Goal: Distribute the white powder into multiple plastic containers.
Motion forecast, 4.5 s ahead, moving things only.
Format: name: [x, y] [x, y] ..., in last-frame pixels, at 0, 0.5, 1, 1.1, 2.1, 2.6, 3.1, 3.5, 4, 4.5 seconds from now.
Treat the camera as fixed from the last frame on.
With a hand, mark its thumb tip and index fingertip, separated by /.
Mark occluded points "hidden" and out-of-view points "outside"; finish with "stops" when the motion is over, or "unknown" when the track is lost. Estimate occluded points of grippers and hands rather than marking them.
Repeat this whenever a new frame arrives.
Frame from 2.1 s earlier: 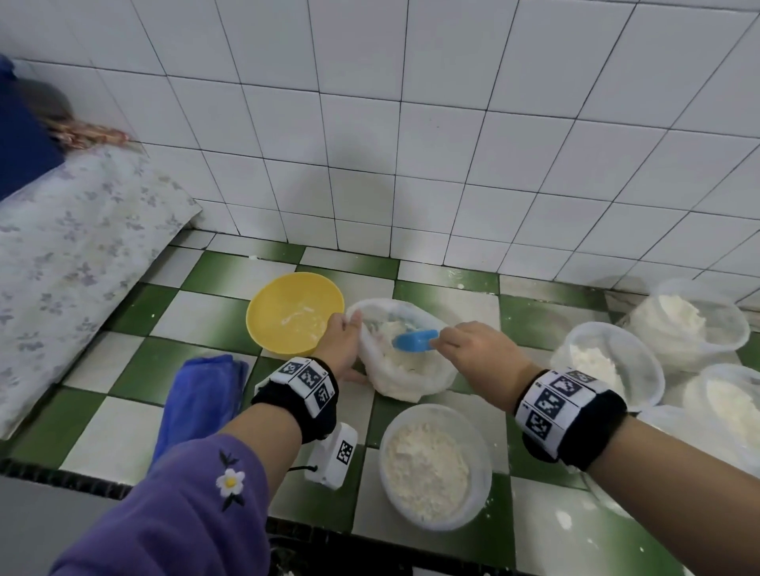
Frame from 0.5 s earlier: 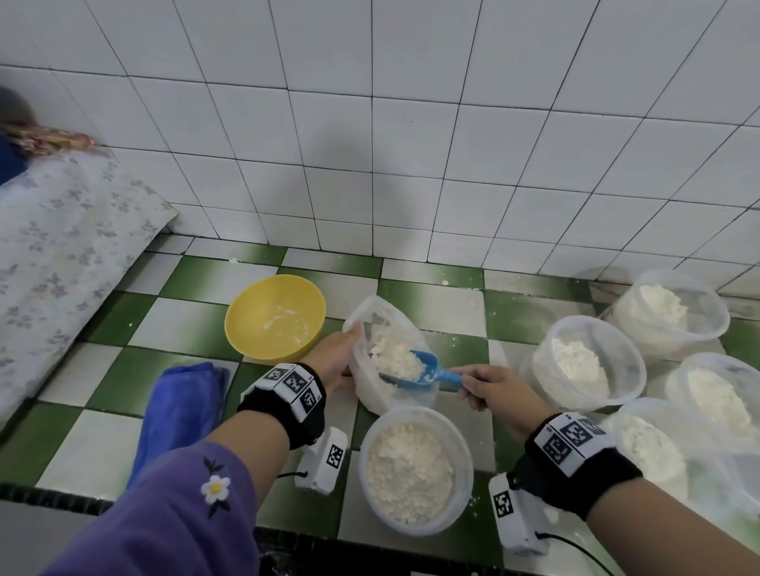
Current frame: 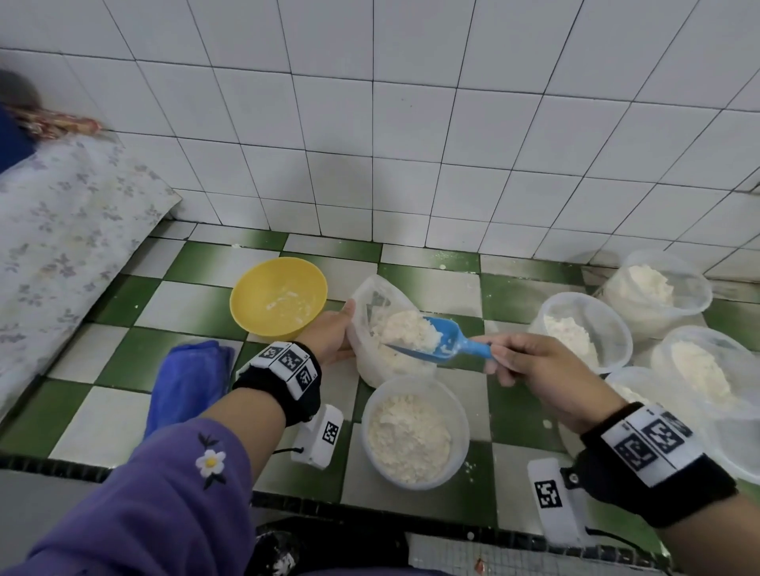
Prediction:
blue plastic scoop: [442, 341] [449, 411] [447, 410] [453, 396] [429, 313] [427, 328] [434, 332] [423, 350] [419, 356] [424, 348]
left hand: [352, 304]/[369, 327] [355, 312]/[366, 333] [362, 327]/[367, 340] [367, 333]/[369, 346] [365, 309]/[371, 335] [368, 305]/[366, 319] [356, 331]/[361, 327] [362, 322]/[361, 320] [351, 315]/[357, 319] [337, 315]/[340, 320]
right hand: [494, 351]/[469, 345] [510, 423]/[470, 415] [542, 442]/[491, 419] [532, 422]/[503, 402] [463, 326]/[445, 318] [455, 328]/[445, 330] [469, 325]/[455, 331] [453, 341]/[443, 350] [450, 356]/[435, 359] [466, 356]/[447, 353]

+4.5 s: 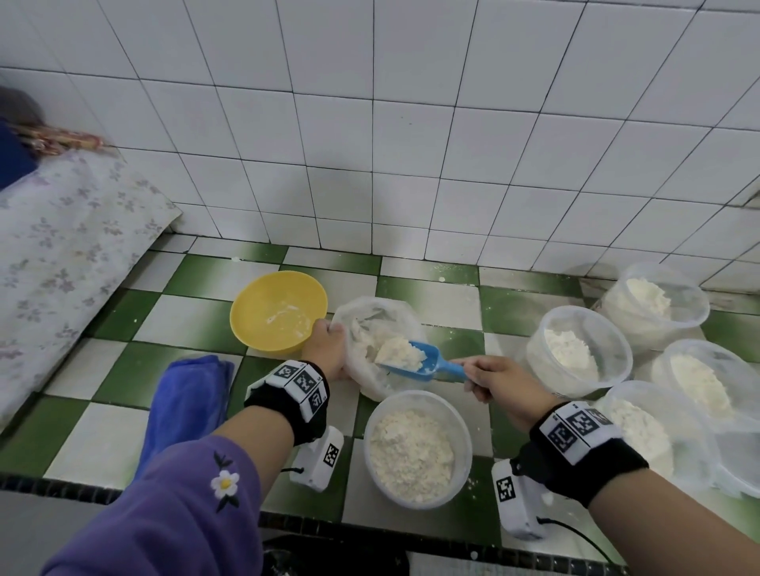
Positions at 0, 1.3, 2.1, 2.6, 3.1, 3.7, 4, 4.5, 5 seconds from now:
blue plastic scoop: [425, 362] [463, 419] [423, 332] [412, 343] [419, 340] [425, 332] [427, 339] [420, 353] [415, 358]
clear plastic bag of powder: [379, 344] [381, 346] [386, 345] [378, 342] [389, 337] [389, 334] [394, 335] [395, 341] [391, 346]
left hand: [338, 329]/[341, 334] [369, 355]/[366, 359] [344, 355]/[355, 345] [336, 333]/[337, 326] [344, 318]/[348, 325] [342, 316]/[361, 336] [346, 308]/[373, 325] [337, 308]/[368, 324] [331, 307]/[346, 320]
right hand: [467, 370]/[448, 367] [554, 453]/[517, 424] [458, 349]/[436, 335] [445, 352]/[429, 346] [447, 352]/[434, 345] [452, 334]/[441, 332] [459, 330]/[447, 337] [453, 344]/[443, 350] [453, 361]/[437, 365]

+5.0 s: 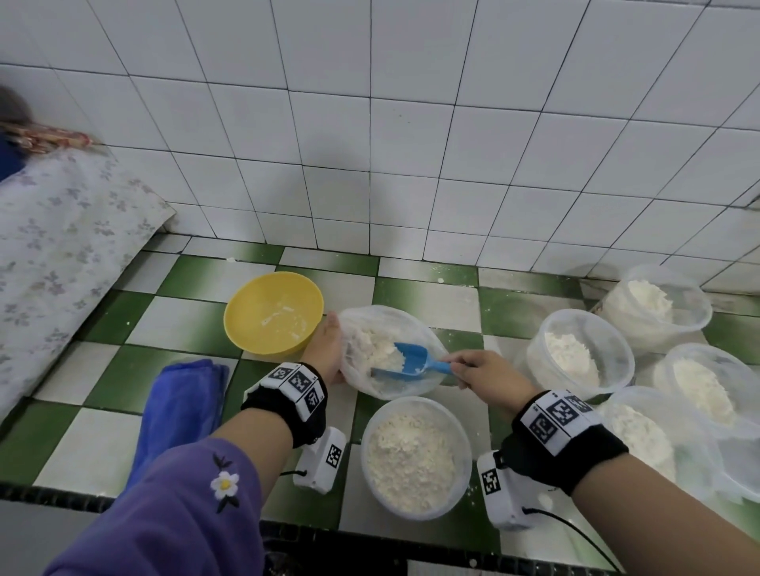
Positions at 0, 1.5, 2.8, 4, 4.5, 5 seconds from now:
blue plastic scoop: [413, 362] [459, 381] [423, 345] [414, 355] [414, 351] [420, 364]
left hand: [328, 310]/[343, 323] [357, 370]/[355, 363] [335, 339]/[326, 337] [365, 357]/[366, 358] [353, 360]/[356, 357] [359, 333]/[362, 343]
right hand: [452, 365]/[436, 369] [525, 395]/[504, 382] [447, 358]/[440, 349] [436, 353]/[433, 361] [442, 362]/[429, 351] [457, 362]/[445, 367]

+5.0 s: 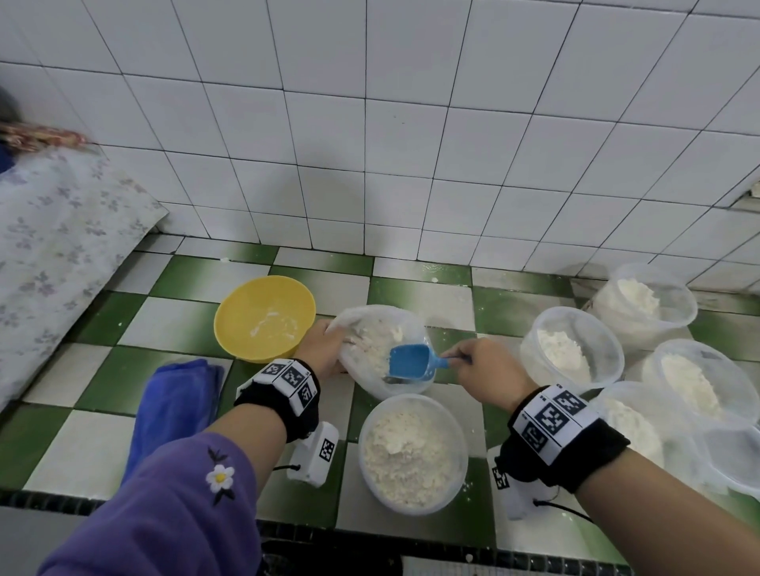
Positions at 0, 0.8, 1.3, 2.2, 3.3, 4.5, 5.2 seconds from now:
clear plastic bag of powder: [380, 349] [381, 349] [387, 344] [380, 349] [362, 352] [369, 354] [370, 357]
left hand: [355, 332]/[357, 342] [351, 332]/[362, 337] [364, 322]/[381, 332] [343, 377]/[363, 357] [340, 344]/[355, 356] [341, 336]/[343, 348] [341, 378]/[354, 376]
right hand: [452, 359]/[440, 365] [456, 369]/[445, 373] [457, 367]/[445, 372] [454, 372]/[437, 372] [470, 362]/[452, 367] [453, 367]/[437, 363] [444, 354]/[428, 349]

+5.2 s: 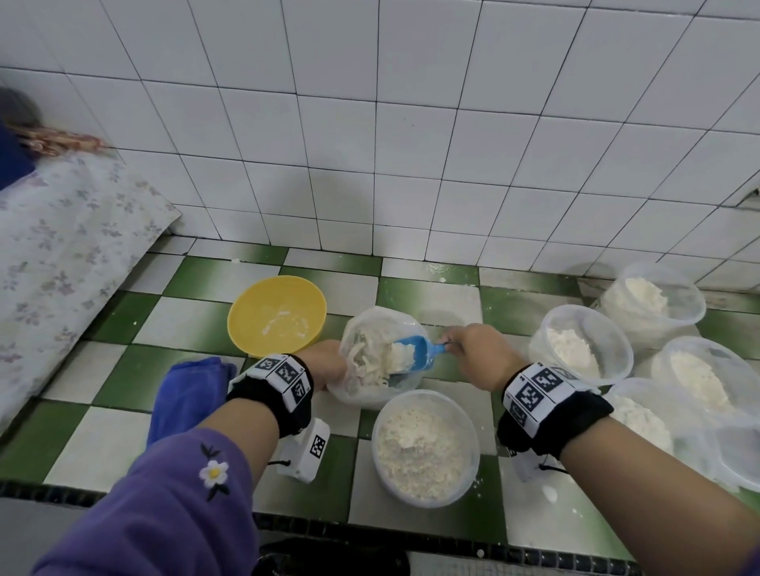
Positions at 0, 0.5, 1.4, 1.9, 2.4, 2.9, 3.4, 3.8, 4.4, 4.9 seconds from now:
blue plastic scoop: [417, 353] [417, 369] [420, 368] [452, 356] [467, 419] [447, 427] [453, 436] [448, 430] [405, 323] [299, 320]
clear plastic bag of powder: [380, 355] [385, 350] [378, 347] [375, 348] [365, 352] [367, 353] [370, 351] [371, 350] [364, 351] [364, 351]
left hand: [351, 376]/[364, 374] [357, 357]/[369, 360] [354, 351]/[361, 357] [358, 356]/[360, 360] [345, 379]/[330, 374] [342, 344]/[335, 373] [338, 348]/[345, 375] [330, 350]/[343, 370] [329, 373]/[339, 379] [300, 395]/[303, 407]
right hand: [453, 352]/[437, 347] [453, 368]/[439, 371] [459, 378]/[443, 377] [507, 364]/[484, 367] [524, 416]/[497, 419] [541, 438]/[489, 427] [538, 458]/[501, 443] [535, 449]/[493, 433] [470, 334]/[451, 338] [320, 315]/[320, 318]

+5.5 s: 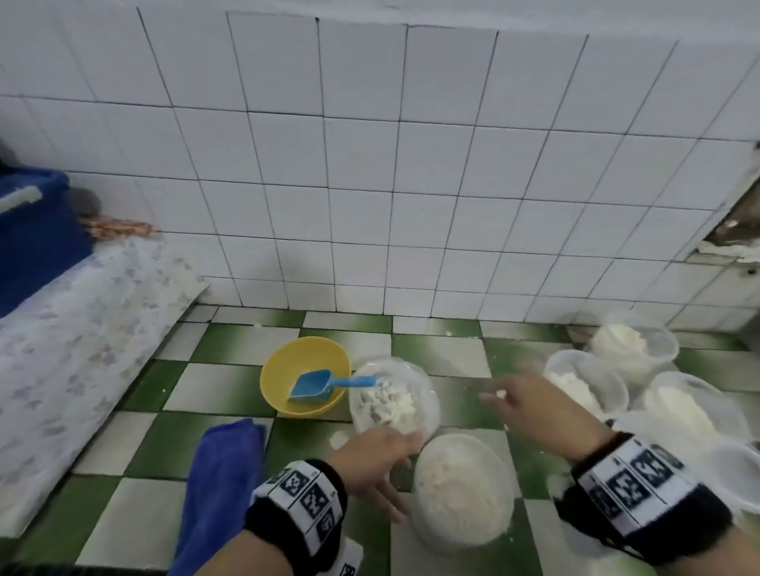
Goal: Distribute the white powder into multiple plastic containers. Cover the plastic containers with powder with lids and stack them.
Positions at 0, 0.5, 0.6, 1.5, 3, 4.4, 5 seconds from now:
clear round plastic container: [462, 490] [529, 460] [537, 456] [546, 444] stops
clear round plastic container: [647, 433] [647, 433] [647, 433] [647, 433] [657, 475] [671, 522] [664, 513]
clear round snap lid: hidden outside outside outside [663, 456] [677, 507] [670, 496]
left hand: [427, 440]/[417, 453] [508, 428]/[506, 439] [515, 427]/[510, 435] [671, 422]/[645, 409] [655, 446]/[623, 413] [644, 476]/[640, 479] [700, 573]/[635, 441]
right hand: [477, 398]/[482, 406] [578, 483]/[571, 462] [584, 485]/[574, 453] outside [733, 476]/[738, 463] [751, 527]/[742, 461] [723, 488]/[687, 457]

